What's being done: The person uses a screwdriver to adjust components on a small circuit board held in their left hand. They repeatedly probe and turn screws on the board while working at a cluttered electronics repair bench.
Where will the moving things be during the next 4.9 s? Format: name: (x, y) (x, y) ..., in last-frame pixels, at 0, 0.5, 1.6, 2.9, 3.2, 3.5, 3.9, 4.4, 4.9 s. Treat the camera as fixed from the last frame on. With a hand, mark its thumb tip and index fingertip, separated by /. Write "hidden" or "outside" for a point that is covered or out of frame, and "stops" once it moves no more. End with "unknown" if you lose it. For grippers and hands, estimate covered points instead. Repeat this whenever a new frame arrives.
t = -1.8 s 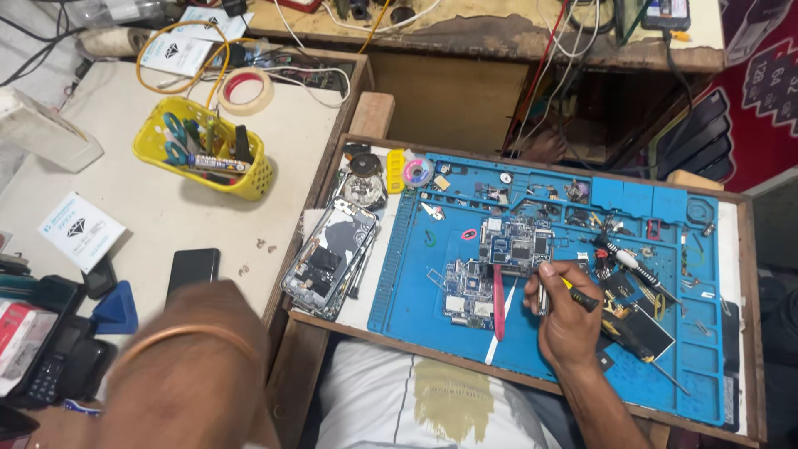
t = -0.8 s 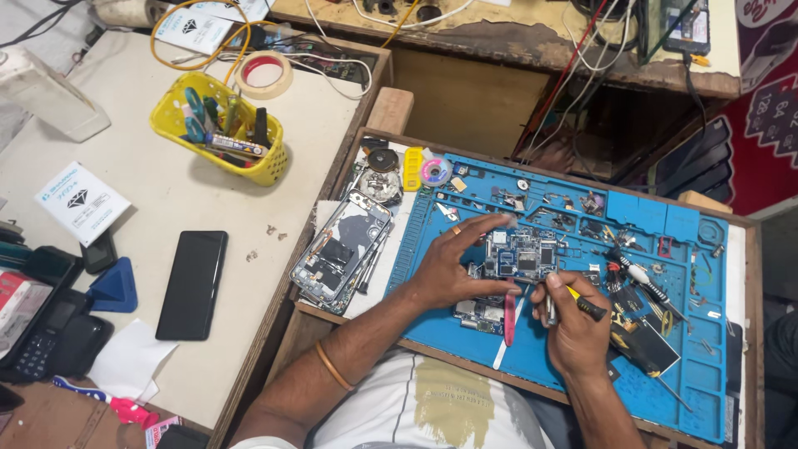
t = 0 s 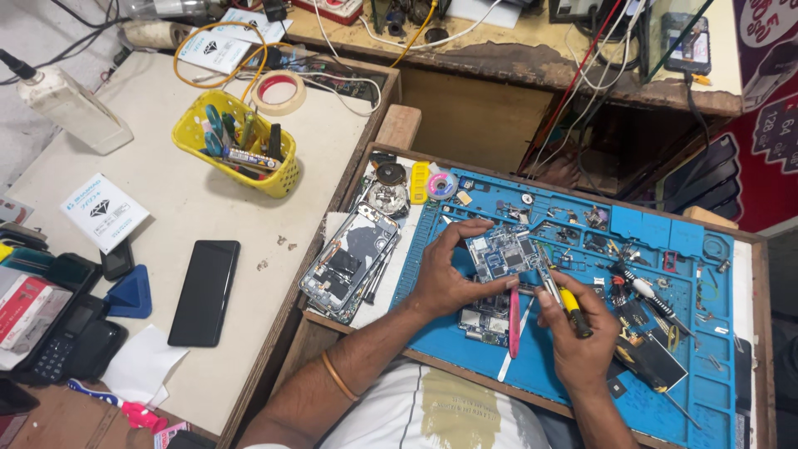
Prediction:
small blue circuit board: (504, 252) (503, 241) (509, 240) (509, 240) (513, 239) (514, 239) (513, 239) (514, 241) (508, 246)
yellow and black screwdriver: (570, 303) (572, 309) (577, 317) (577, 319) (586, 321) (584, 319) (583, 314) (578, 313) (574, 315)
left hand: (511, 285)/(485, 228) (506, 275)/(482, 219) (510, 274)/(487, 215) (509, 276)/(490, 217) (511, 276)/(490, 215) (510, 276)/(491, 217) (511, 275)/(491, 216) (511, 278)/(494, 218) (505, 271)/(491, 208)
right hand: (545, 295)/(551, 276) (546, 294)/(557, 277) (550, 298)/(559, 293) (549, 303)/(543, 295) (554, 297)/(548, 298) (553, 297)/(549, 305) (559, 293)/(549, 294) (556, 294)/(548, 292) (548, 297)/(539, 298)

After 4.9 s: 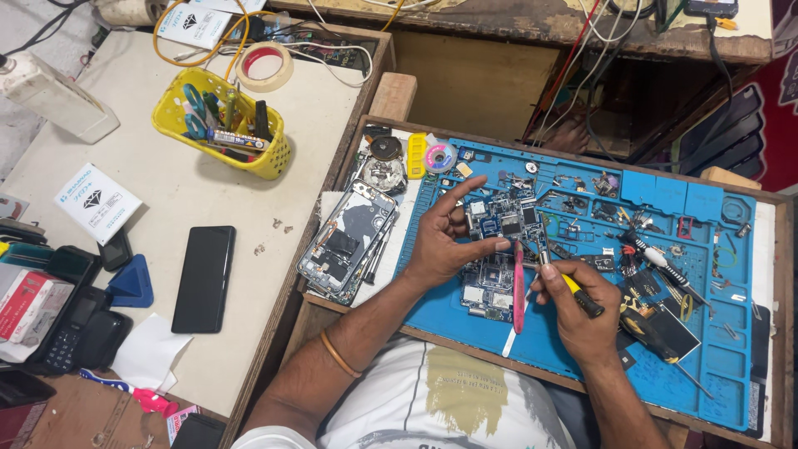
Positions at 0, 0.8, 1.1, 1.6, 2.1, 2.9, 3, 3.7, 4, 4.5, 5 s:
yellow and black screwdriver: (575, 288) (582, 285) (583, 287) (587, 284) (589, 284) (590, 280) (592, 280) (574, 284) stops
left hand: (502, 246)/(485, 180) (505, 252)/(490, 187) (505, 249)/(486, 188) (510, 253)/(486, 195) (511, 253)/(483, 201) (514, 255)/(496, 195) (514, 255)/(494, 195) (508, 246)/(488, 192) (509, 247)/(489, 193) (507, 247)/(487, 191) (507, 247)/(482, 195)
right hand: (548, 271)/(539, 272) (556, 265)/(544, 265) (557, 267)/(545, 268) (562, 266)/(548, 268) (564, 264)/(550, 269) (566, 264)/(550, 271) (566, 264)/(549, 271) (549, 270)/(536, 278) stops

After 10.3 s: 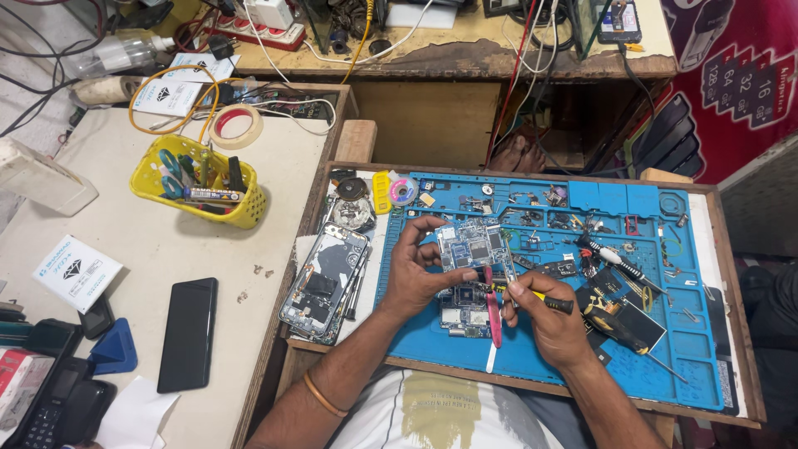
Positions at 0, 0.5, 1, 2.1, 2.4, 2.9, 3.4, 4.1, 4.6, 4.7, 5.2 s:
small blue circuit board: (473, 246) (469, 248) (469, 250) (468, 255) (473, 257) (474, 256) (475, 257) (479, 258) (478, 260) (478, 261) (472, 265)
left hand: (471, 274)/(445, 224) (471, 281)/(447, 224) (472, 282)/(447, 226) (470, 282)/(447, 231) (474, 285)/(453, 230) (473, 285)/(449, 230) (474, 284)/(450, 228) (478, 288)/(449, 237) (477, 290)/(448, 242) stops
right hand: (516, 287)/(506, 299) (512, 291)/(503, 306) (510, 292)/(501, 307) (508, 298)/(500, 313) (507, 292)/(497, 310) (506, 293)/(496, 310) (506, 294)/(496, 311) (510, 285)/(502, 285) stops

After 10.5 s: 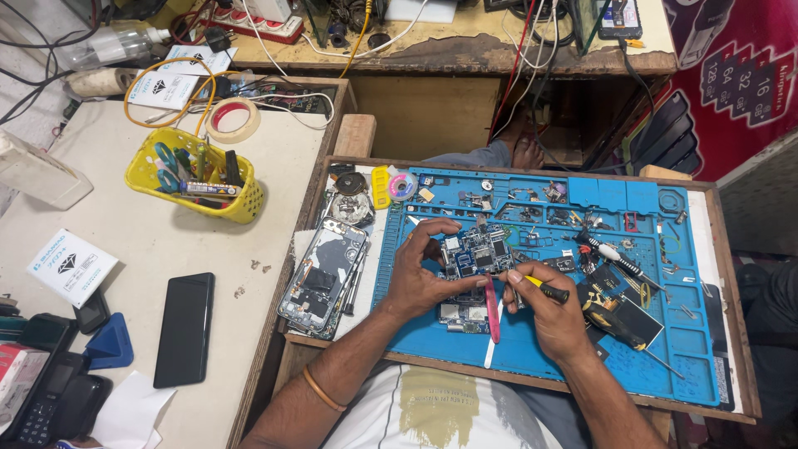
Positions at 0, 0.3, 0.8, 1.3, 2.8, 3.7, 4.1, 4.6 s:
small blue circuit board: (476, 253) (477, 253) (478, 253) (483, 259) (485, 272) (483, 276) (482, 279) (474, 261)
yellow and black screwdriver: (540, 284) (540, 284) (540, 286) (545, 291) (547, 299) (547, 301) (548, 301) (561, 296)
left hand: (482, 285)/(456, 229) (482, 285)/(456, 230) (482, 286)/(457, 230) (483, 292)/(464, 233) (480, 300)/(458, 241) (482, 309)/(461, 249) (485, 311)/(465, 253) (479, 288)/(455, 236)
right hand: (514, 276)/(501, 280) (514, 275)/(500, 280) (513, 276)/(500, 282) (519, 277)/(509, 291) (518, 287)/(514, 292) (519, 290)/(513, 297) (521, 290)/(514, 299) (553, 292)/(549, 271)

